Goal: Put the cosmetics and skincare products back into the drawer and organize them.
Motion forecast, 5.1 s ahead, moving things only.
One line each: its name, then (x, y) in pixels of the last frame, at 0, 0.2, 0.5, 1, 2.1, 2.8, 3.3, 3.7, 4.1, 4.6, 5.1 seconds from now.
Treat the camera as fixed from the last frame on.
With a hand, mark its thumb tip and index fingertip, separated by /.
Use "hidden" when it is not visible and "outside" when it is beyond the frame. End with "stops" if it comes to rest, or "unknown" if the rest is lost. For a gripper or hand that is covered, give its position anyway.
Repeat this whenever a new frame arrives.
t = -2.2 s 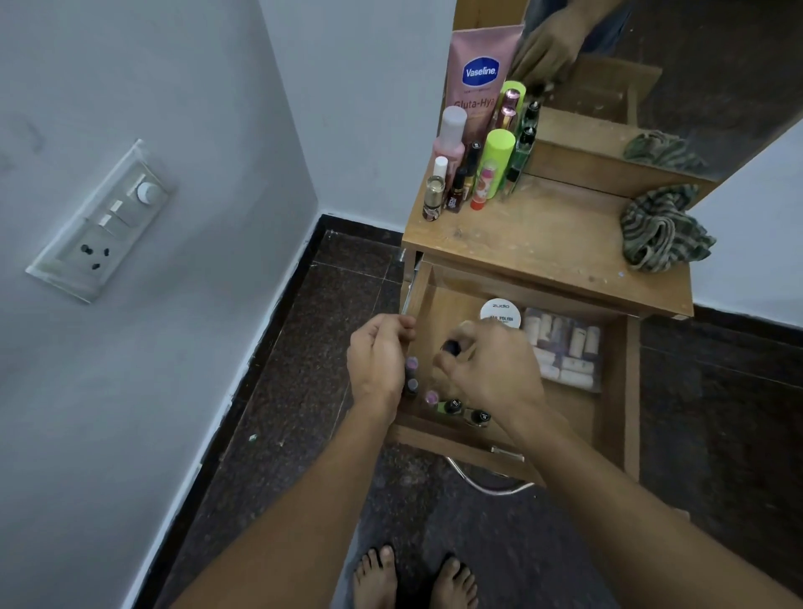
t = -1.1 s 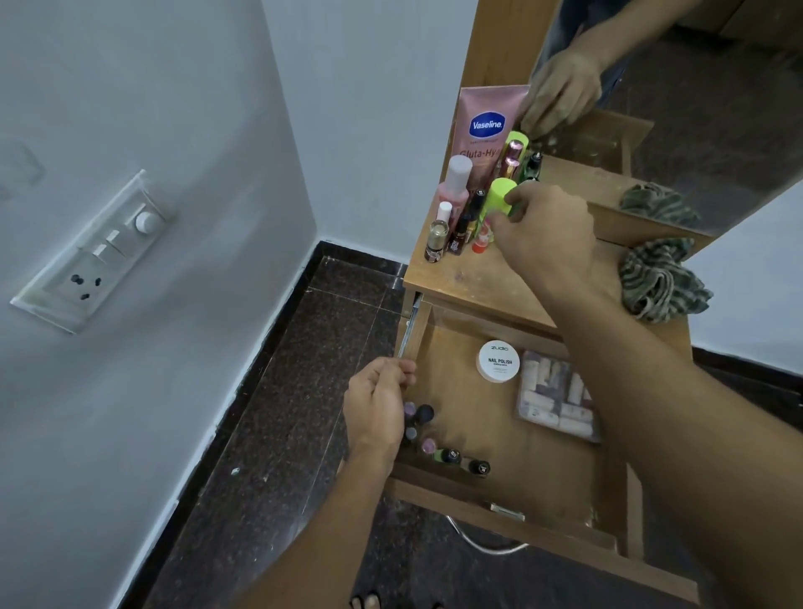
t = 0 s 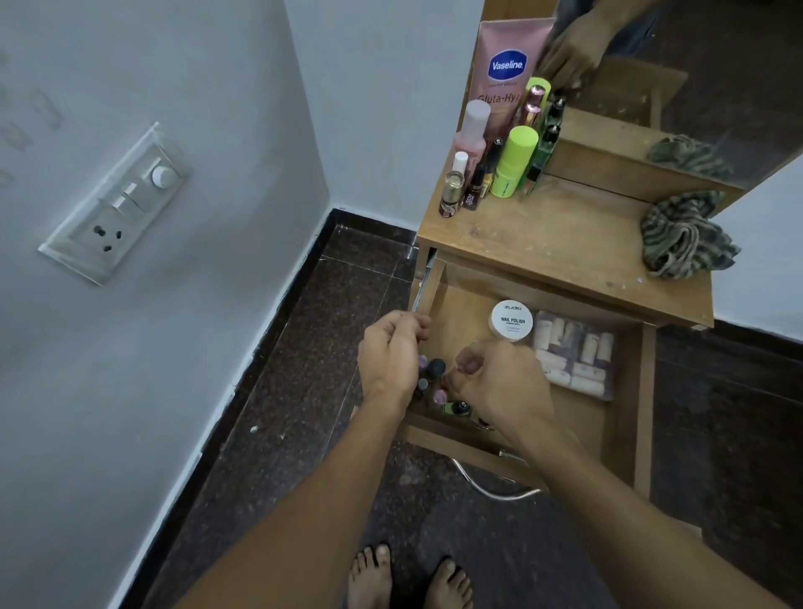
lime green bottle: (514, 162) (514, 162) (514, 162) (512, 160) (528, 268) (477, 375) stops
small nail polish with square black cap: (529, 182) (529, 182) (529, 182) (529, 182) (529, 182) (529, 182) (534, 180) (537, 179) (541, 177) (464, 338) (458, 348)
right hand: (451, 372)/(455, 368) (445, 376)/(451, 372) (463, 306)/(466, 307) (515, 143)/(531, 128) (530, 260)/(540, 242) (474, 382)/(483, 368) (494, 314)/(506, 302) (526, 155)/(543, 156) (544, 169)/(547, 164) (466, 332)/(466, 328) (462, 353)/(456, 346)

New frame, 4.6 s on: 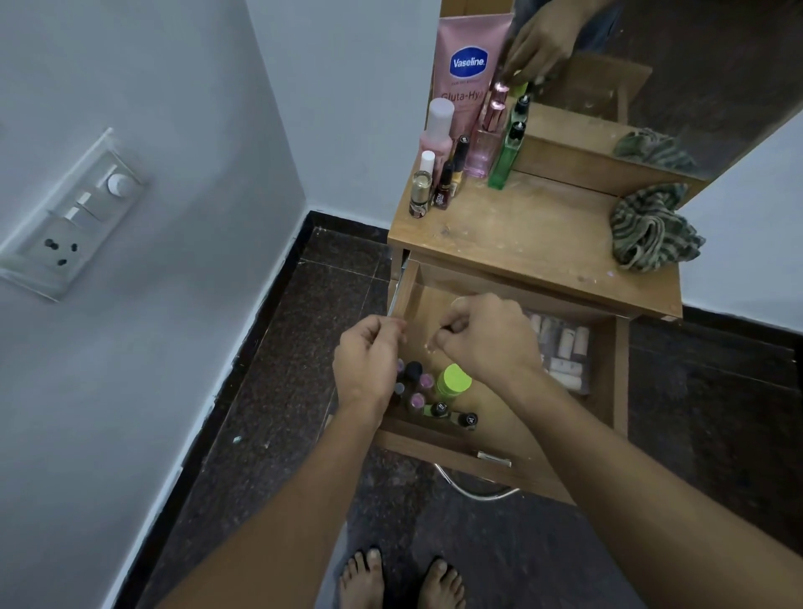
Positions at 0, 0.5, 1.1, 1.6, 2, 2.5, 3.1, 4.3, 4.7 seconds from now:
small nail polish with square black cap: (439, 339) (433, 350) (427, 361) stops
green perfume bottle with black cap: (506, 157) (506, 157) (506, 157) (503, 162) (511, 166) (519, 394) (496, 431) stops
yellow nail polish with black cap: (458, 167) (458, 167) (458, 167) (458, 167) (458, 167) (458, 167) (458, 167) (478, 172) (528, 348)
right hand: (441, 333)/(441, 330) (439, 354)/(434, 347) (510, 211)/(503, 213) (508, 129)/(519, 120) (511, 142)/(524, 134) (530, 396)/(520, 377) (506, 444)/(496, 428) (496, 134)/(498, 147) (542, 319)/(542, 331)

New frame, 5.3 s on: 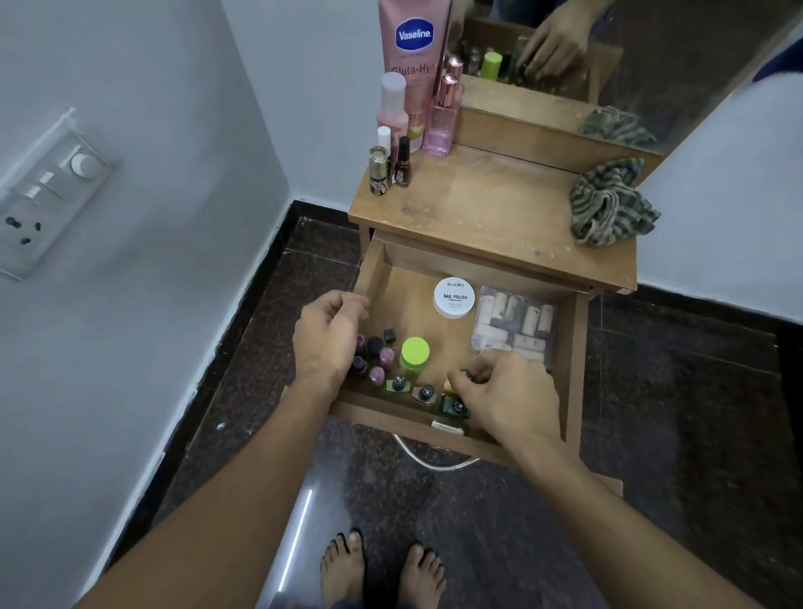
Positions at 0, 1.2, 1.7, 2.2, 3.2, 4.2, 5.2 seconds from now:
dark nail polish with black cap: (403, 164) (409, 166) (459, 324) (440, 372) (435, 378) stops
glitter nail polish with gold cap: (378, 172) (378, 172) (378, 172) (378, 172) (375, 173) (463, 352) (452, 365)
right hand: (454, 368)/(466, 380) (415, 143)/(413, 138) (461, 317)/(465, 309) (441, 365)/(444, 356) (369, 139)/(383, 132) (457, 347)/(468, 344) (435, 262)/(444, 268)

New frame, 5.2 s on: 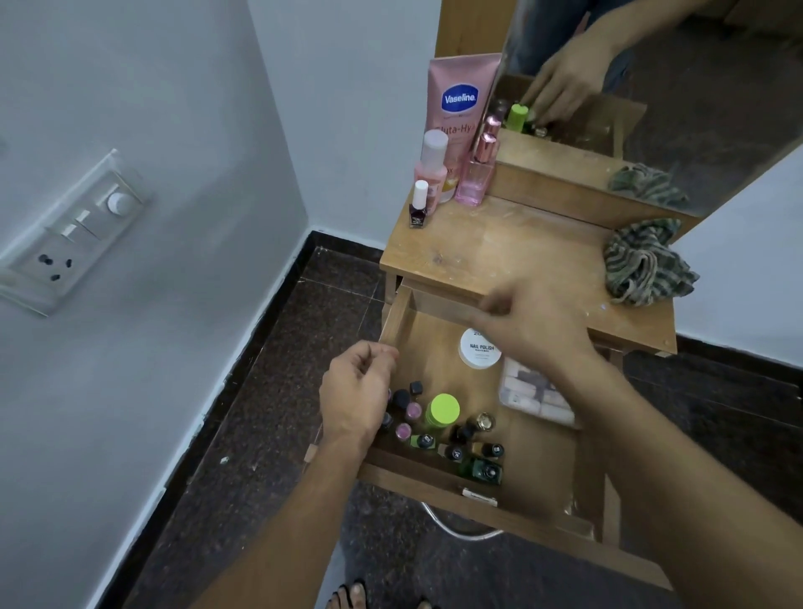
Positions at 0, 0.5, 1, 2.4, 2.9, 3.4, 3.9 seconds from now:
dark nail polish with white cap: (418, 205) (416, 205) (442, 225) (502, 436) stops
pink perfume bottle with metallic cap: (477, 173) (477, 173) (477, 173) (477, 173) (477, 173) (475, 177) (537, 289)
right hand: (469, 318)/(478, 324) (420, 179)/(434, 185) (451, 206)/(456, 222) (512, 406)/(519, 421) (506, 156)/(505, 155) (482, 150)/(493, 137) (546, 269)/(570, 264)

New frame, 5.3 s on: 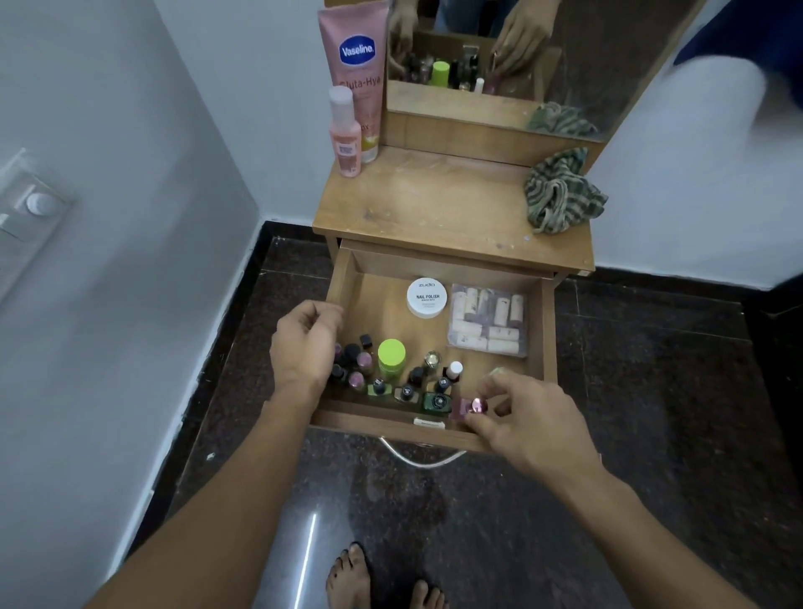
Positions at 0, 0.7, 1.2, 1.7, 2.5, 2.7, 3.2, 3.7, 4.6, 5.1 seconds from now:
pink bottle with white cap: (345, 133) (341, 129) (349, 131) (415, 276) (390, 280) stops
pink Vaseline tube: (359, 77) (359, 77) (359, 77) (359, 77) (359, 77) (359, 77) (346, 82) (417, 158) (420, 318) (418, 317)
left hand: (336, 312)/(345, 316) (336, 316)/(342, 314) (336, 323)/(343, 315) (346, 303)/(352, 291) (371, 296)/(374, 290) (374, 292)/(375, 283) (343, 247)/(348, 233) (393, 233)/(343, 172) (374, 329)/(386, 284) (382, 322)/(386, 276)
right hand: (463, 412)/(479, 401) (335, 90)/(349, 84) (336, 97)/(356, 85) (436, 254)/(444, 265) (414, 270)/(427, 283) (419, 258)/(434, 274) (338, 22)/outside (456, 95)/(464, 101) (454, 309)/(462, 312) (450, 310)/(460, 308)

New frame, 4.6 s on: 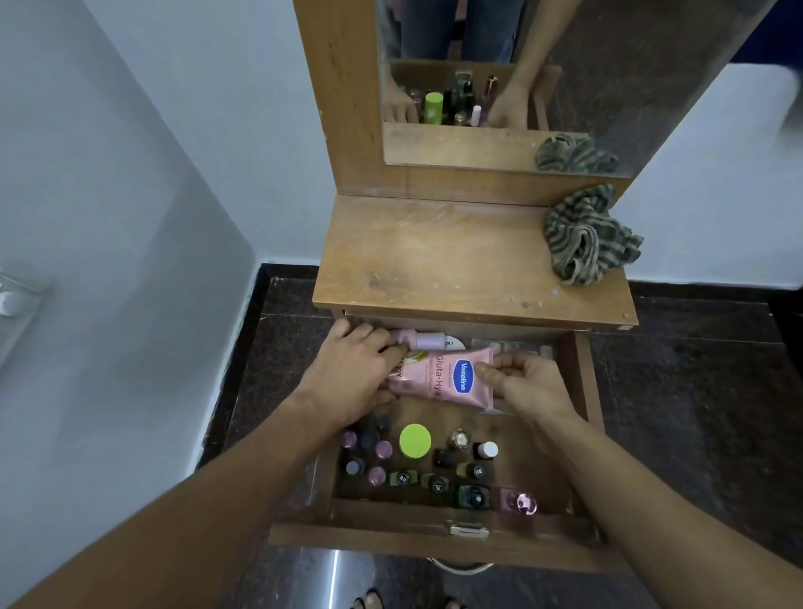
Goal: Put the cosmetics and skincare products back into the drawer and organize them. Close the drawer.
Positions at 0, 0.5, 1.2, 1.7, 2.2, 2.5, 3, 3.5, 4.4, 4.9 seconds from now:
pink Vaseline tube: (438, 375) (436, 377) (438, 403) (433, 406) (433, 406) (433, 406) (433, 406) (433, 406) hidden hidden
wooden drawer with metal handle: (460, 432) (460, 432) (460, 432) (460, 432) (458, 408) (456, 401) (460, 364) (464, 335) (457, 332) (456, 330)
left hand: (390, 402)/(398, 347) (398, 396)/(398, 339) (392, 387)/(386, 357) (478, 575)/(481, 590) (425, 557)/(423, 559) (427, 533)/(435, 541) (431, 472)/(445, 497) (432, 418)/(446, 440) (436, 335)/(442, 351) (437, 328)/(441, 344)
right hand: (477, 370)/(486, 373) (472, 372)/(484, 370) (504, 355)/(514, 355) (538, 500)/(530, 500) (499, 566)/(488, 584) (489, 547)/(479, 552) (485, 482)/(475, 490) (484, 427)/(476, 434) (478, 341)/(478, 347) (476, 334)/(481, 343)

